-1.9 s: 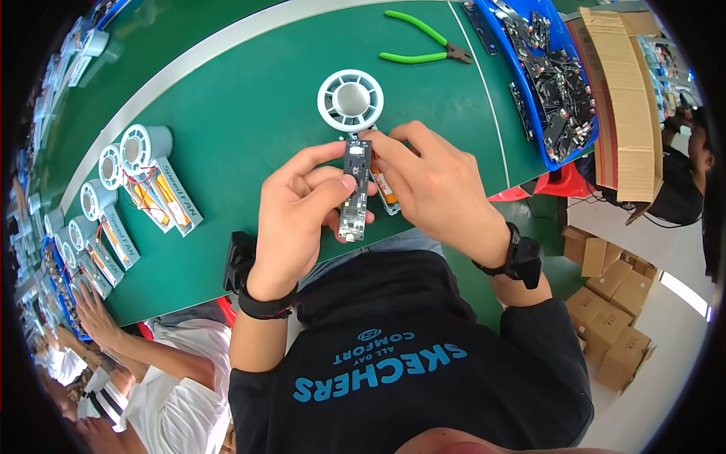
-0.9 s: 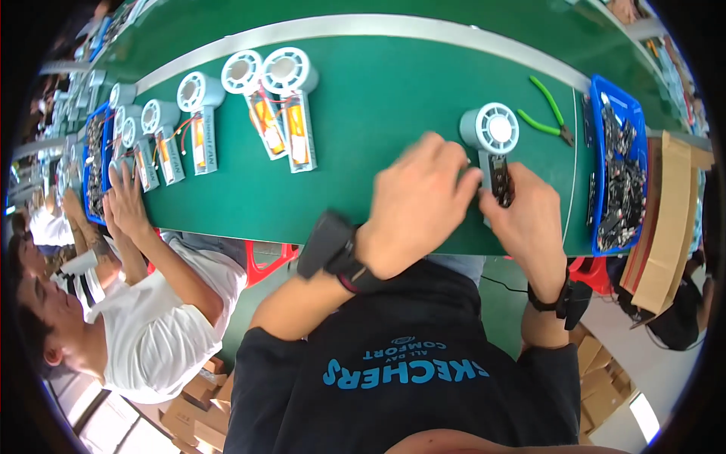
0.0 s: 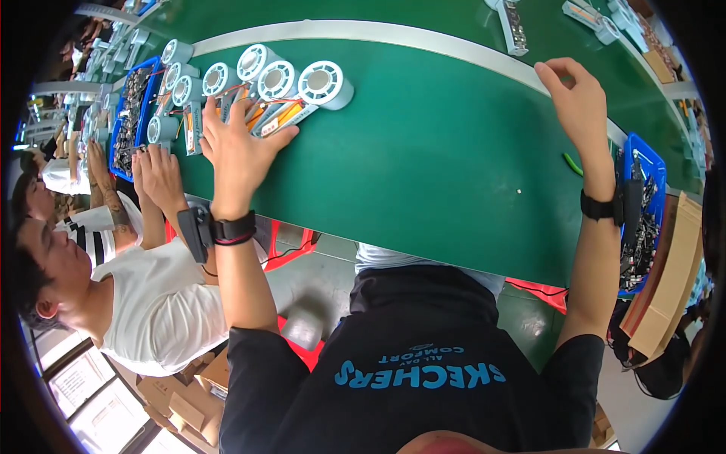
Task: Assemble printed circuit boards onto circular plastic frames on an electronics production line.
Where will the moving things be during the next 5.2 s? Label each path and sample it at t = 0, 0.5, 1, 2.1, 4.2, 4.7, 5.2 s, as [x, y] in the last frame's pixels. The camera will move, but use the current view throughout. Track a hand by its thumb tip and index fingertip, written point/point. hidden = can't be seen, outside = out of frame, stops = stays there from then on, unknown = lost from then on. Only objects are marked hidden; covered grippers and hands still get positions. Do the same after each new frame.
light blue fan housing with battery: [306, 100] [272, 75] [244, 70] [452, 123] [539, 173] [543, 174] [546, 170]
light blue fan housing with battery: [270, 95] [241, 78] [220, 67] [428, 97] [449, 109] stops
light blue fan housing with battery: [251, 72] hidden hidden [455, 59] [464, 61] stops
light blue fan housing with battery: [217, 87] hidden hidden [405, 71] [398, 74] stops
bunch of black circuit boards: [644, 210] [644, 210] [644, 210] [649, 220] [614, 195] [606, 192] [606, 192]
black circuit board: hidden hidden hidden hidden hidden [614, 190] [550, 225]
left hand: [277, 128]/[241, 103] [256, 111]/[241, 90] [242, 104]/[203, 90] [417, 163]/[417, 134] [512, 200]/[518, 170] [516, 214]/[527, 177] [525, 249]/[522, 195]
right hand: [540, 65]/[549, 67] [583, 183]/[587, 178] [617, 287]/[637, 248] [622, 243]/[634, 199] [616, 189]/[632, 156] [615, 207]/[623, 190] [561, 238]/[570, 223]

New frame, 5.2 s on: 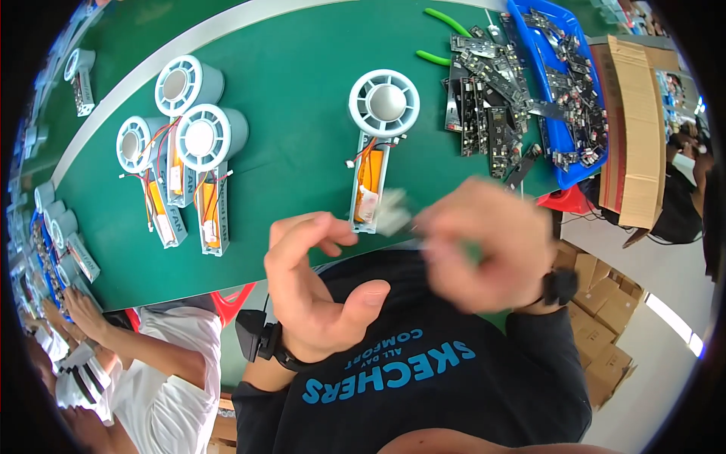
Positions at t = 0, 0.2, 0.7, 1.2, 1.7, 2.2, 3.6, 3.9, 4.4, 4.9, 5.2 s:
black circuit board: [399, 218] [308, 213] [337, 196] [331, 200] [334, 189] [332, 191] [332, 195] [342, 191] [345, 190] stops
left hand: [379, 268]/[329, 215] [330, 231]/[307, 180] [340, 209]/[345, 176] [350, 211]/[330, 172] [344, 204]/[339, 178] [352, 206]/[336, 169] [341, 208]/[333, 170] [345, 203]/[341, 159] [352, 207]/[354, 159] stops
right hand: [431, 218]/[429, 200] [358, 246]/[355, 231] [358, 184]/[353, 174] [364, 175]/[362, 168] [363, 182]/[363, 178] [366, 172]/[363, 171] [366, 196]/[362, 186] [375, 172]/[370, 168] [382, 184]/[368, 181] [384, 184]/[368, 182] [388, 178]/[369, 174]

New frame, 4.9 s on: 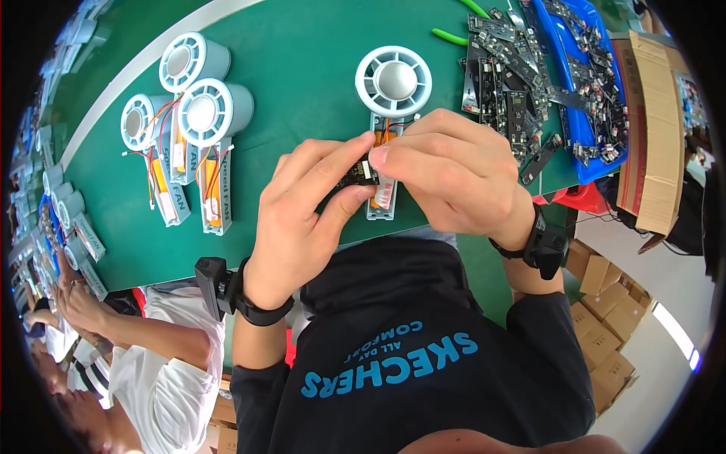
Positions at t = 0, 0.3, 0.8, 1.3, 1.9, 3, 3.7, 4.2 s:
black circuit board: [360, 173] [361, 171] [372, 175] [355, 170] [340, 147] [350, 155] [374, 163] [371, 167]
left hand: [367, 193]/[370, 139] [365, 189]/[368, 136] [365, 186]/[380, 138] [355, 187]/[356, 138] [344, 170]/[372, 130] [345, 172]/[365, 130] [385, 179]/[379, 140] [381, 181]/[369, 140]
right hand: [397, 165]/[377, 159] [401, 159]/[380, 150] [399, 171]/[386, 156] [415, 129]/[416, 110] [395, 152]/[375, 129] [401, 150]/[396, 124] [415, 142]/[404, 125] [413, 143]/[398, 126]

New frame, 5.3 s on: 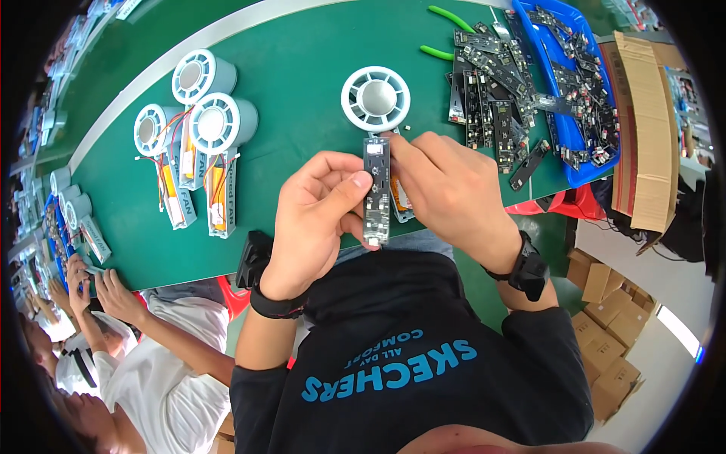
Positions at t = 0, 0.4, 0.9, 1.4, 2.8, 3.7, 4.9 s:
light blue fan housing with battery: [379, 116] [378, 121] [360, 93] outside hidden hidden hidden
light blue fan housing with battery: [221, 153] [221, 153] [221, 153] [220, 152] [396, 125] stops
black circuit board: [377, 191] [399, 179] [380, 134] outside hidden hidden hidden
black circuit board: hidden hidden hidden hidden [348, 195] [348, 171] [352, 180]
left hand: [364, 171]/[367, 162] [393, 165]/[379, 164] [350, 170]/[337, 166] [238, 212]/[222, 197] [366, 191]/[338, 148] [353, 189]/[350, 154] [360, 196]/[351, 160]
right hand: [406, 164]/[392, 140] [410, 162]/[409, 148] [383, 149]/[407, 132] [493, 21]/[487, 14] [381, 183]/[370, 174] [369, 178]/[367, 166] [367, 176]/[377, 164]

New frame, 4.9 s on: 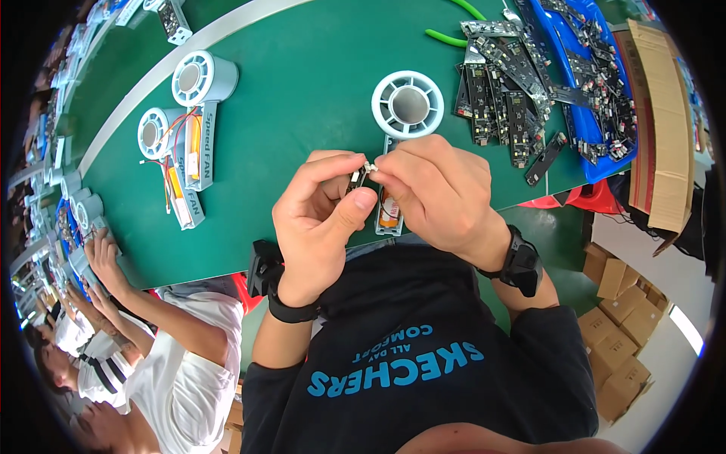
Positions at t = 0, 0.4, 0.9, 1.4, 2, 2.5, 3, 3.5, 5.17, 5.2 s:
light blue fan housing with battery: [404, 121] [404, 121] [404, 121] [404, 121] [404, 121] [406, 136] [403, 132] stops
black circuit board: [358, 179] [352, 178] [355, 182] [365, 184] [354, 144] [351, 154] [350, 199] [374, 188] [394, 192] [394, 191]
left hand: [367, 195]/[357, 158] [361, 197]/[353, 159] [368, 196]/[362, 160] [380, 197]/[374, 159] [369, 158]/[362, 116] [361, 165]/[360, 129] [398, 213]/[365, 153] [390, 203]/[376, 155] [399, 205]/[401, 159] [397, 204]/[403, 159]
right hand: [375, 175]/[384, 162] [378, 177]/[382, 163] [384, 181]/[388, 163] [396, 182]/[407, 163] [437, 154]/[447, 138] [437, 200]/[421, 190] [425, 193]/[418, 184] [402, 181]/[394, 173] [419, 161]/[420, 145] [418, 164]/[418, 149]

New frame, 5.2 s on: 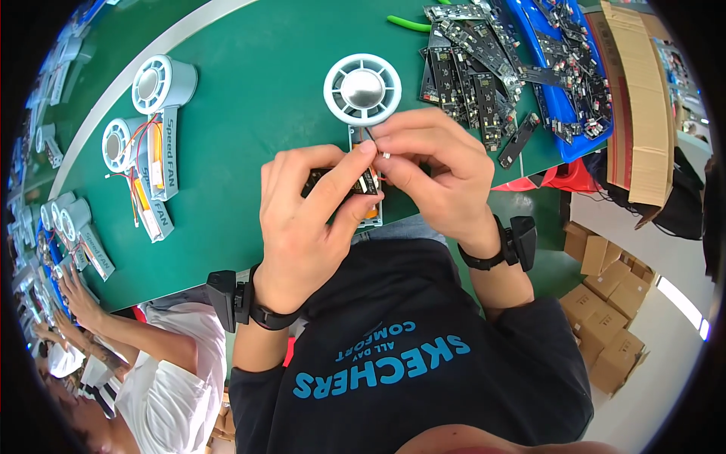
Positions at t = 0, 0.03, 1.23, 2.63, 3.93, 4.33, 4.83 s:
light blue fan housing with battery: [363, 113] [363, 113] [363, 113] [368, 116] [374, 108] [379, 110] [335, 41]
black circuit board: [361, 183] [361, 182] [330, 164] [354, 161] [382, 177] [405, 164] [364, 75]
left hand: [367, 196]/[366, 148] [366, 195]/[367, 147] [345, 178]/[370, 143] [372, 165]/[357, 141] [371, 168]/[367, 152] [393, 159]/[374, 147] [270, 143]/[247, 135]
right hand: [385, 148]/[385, 131] [384, 152]/[383, 136] [380, 169]/[391, 155] [399, 155]/[383, 135] [405, 168]/[403, 135] [413, 153]/[411, 133] [367, 102]/[380, 67]

